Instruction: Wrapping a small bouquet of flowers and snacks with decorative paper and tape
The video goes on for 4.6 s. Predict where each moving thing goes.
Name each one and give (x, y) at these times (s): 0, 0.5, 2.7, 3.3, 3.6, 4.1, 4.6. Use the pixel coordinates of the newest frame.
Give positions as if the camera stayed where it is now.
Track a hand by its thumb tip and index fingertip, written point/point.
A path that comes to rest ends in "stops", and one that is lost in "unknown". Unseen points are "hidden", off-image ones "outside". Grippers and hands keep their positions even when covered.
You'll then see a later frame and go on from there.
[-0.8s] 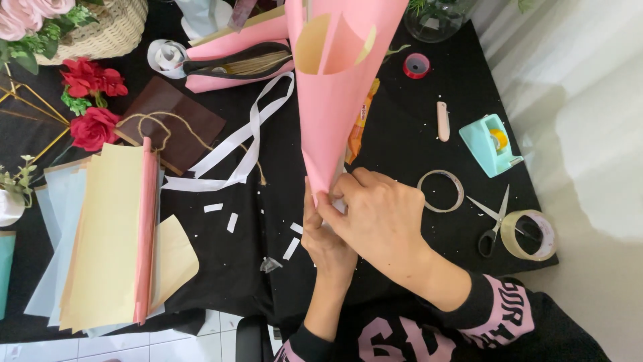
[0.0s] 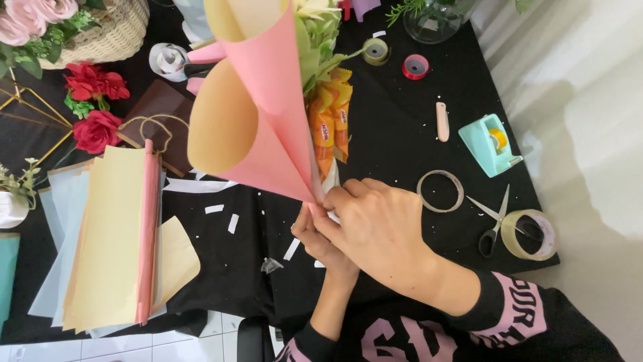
bouquet of flowers and snacks in pink paper: (296, 106) (297, 104) (297, 102) (284, 98) (292, 94) (351, 71) (334, 71)
left hand: (353, 211)/(310, 203) (353, 214)/(310, 210) (336, 230)/(344, 188) (337, 227)/(334, 188) (344, 226)/(337, 184) (371, 196)/(353, 167) (363, 182)/(343, 160)
right hand: (325, 209)/(339, 212) (328, 203)/(348, 214) (457, 298)/(433, 312) (361, 262)/(431, 206) (360, 234)/(385, 181) (382, 204)/(406, 168) (371, 198)/(388, 168)

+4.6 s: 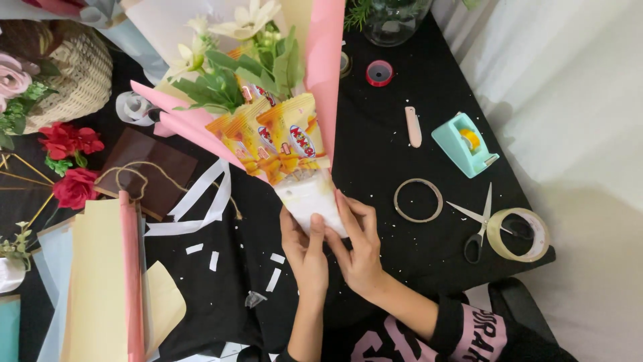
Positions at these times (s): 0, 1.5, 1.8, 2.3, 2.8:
bouquet of flowers and snacks in pink paper: (269, 109) (253, 116) (235, 119) (243, 120) (245, 125)
left hand: (315, 216)/(299, 192) (326, 218)/(260, 197) (309, 221)/(247, 207) (309, 225)/(251, 209) (314, 231)/(267, 205)
right hand: (330, 228)/(341, 196) (372, 245)/(394, 221) (500, 152)/(500, 145) (480, 151)/(480, 156) (499, 169)/(493, 165)

